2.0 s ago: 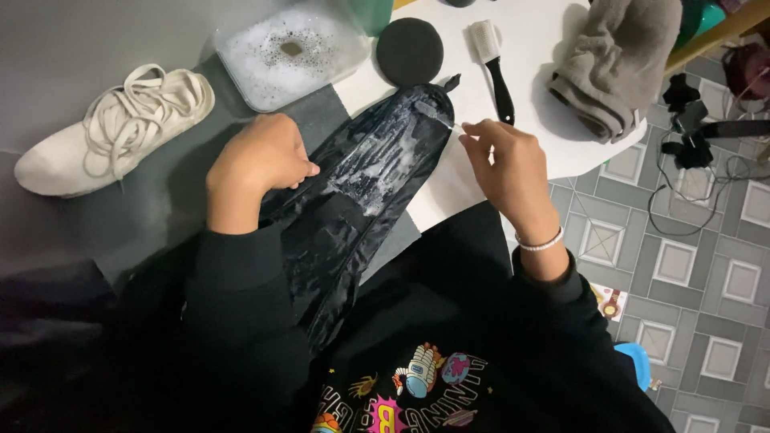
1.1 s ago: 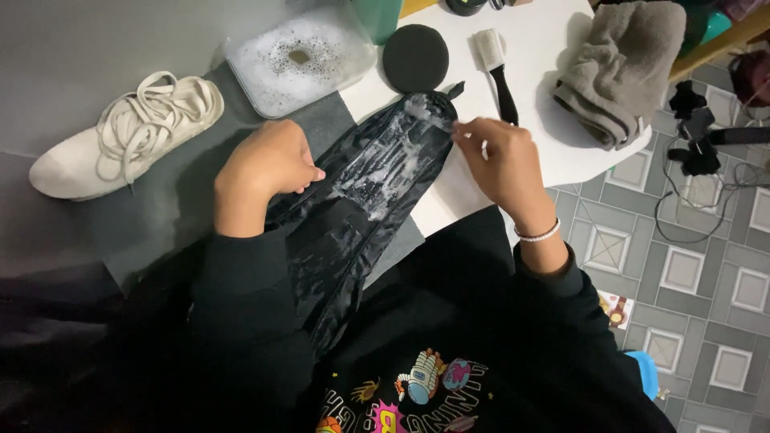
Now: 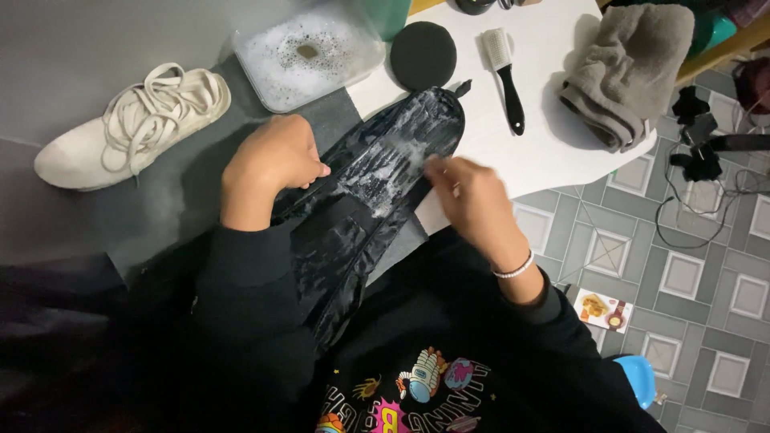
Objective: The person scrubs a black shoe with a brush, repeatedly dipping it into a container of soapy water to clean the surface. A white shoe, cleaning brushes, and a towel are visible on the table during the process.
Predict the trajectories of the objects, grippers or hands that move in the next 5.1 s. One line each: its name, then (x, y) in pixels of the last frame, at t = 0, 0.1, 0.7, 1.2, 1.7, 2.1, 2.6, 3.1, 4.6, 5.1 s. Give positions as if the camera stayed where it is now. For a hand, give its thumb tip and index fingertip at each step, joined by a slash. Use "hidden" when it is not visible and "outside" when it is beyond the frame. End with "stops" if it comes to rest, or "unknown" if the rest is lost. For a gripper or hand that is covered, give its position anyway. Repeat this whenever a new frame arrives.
small clear toothbrush: (423, 161) (433, 157) (393, 188) (407, 164) (409, 173) (388, 203) (405, 218) (429, 208) (469, 142) (462, 128)
right hand: (427, 172)/(425, 169) (437, 165)/(435, 168) (399, 205)/(397, 206) (411, 181)/(413, 186) (406, 187)/(410, 192) (394, 217)/(401, 225) (412, 227)/(417, 236) (441, 227)/(442, 225) (483, 156)/(479, 152) (473, 142)/(469, 139)

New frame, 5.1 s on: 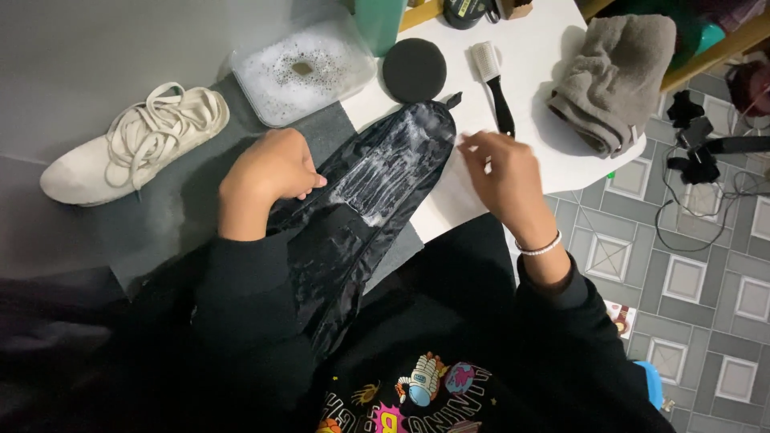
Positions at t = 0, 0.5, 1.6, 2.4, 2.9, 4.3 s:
small clear toothbrush: (454, 136) (435, 124) (374, 198) (385, 188) (424, 183) (398, 223)
right hand: (464, 149)/(460, 147) (448, 141)/(446, 142) (391, 209)/(394, 214) (394, 203)/(398, 206) (433, 191)/(431, 190) (413, 239)/(416, 241)

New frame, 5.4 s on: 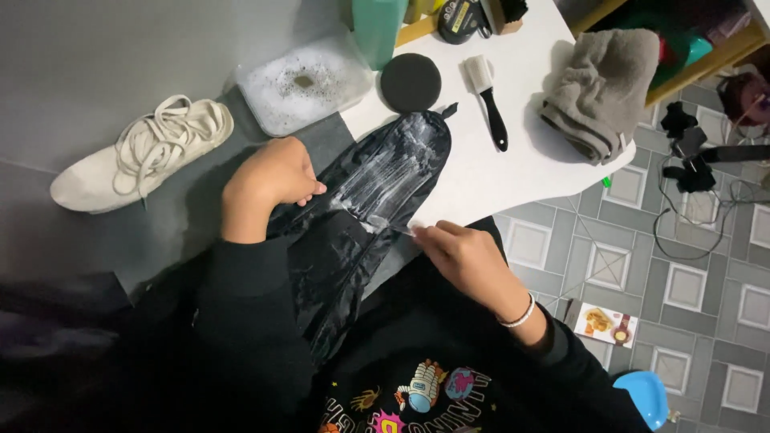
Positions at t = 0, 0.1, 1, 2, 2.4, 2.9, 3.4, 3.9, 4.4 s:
small clear toothbrush: (401, 227) (442, 193) (410, 230) (413, 210) (387, 191) (370, 192) (381, 191) (396, 167) (402, 156)
right hand: (421, 241)/(420, 243) (451, 210)/(451, 209) (426, 246)/(428, 246) (428, 226)/(427, 223) (405, 210)/(400, 204) (386, 208)/(384, 206) (394, 206)/(392, 207) (409, 186)/(408, 185) (411, 174)/(411, 167)

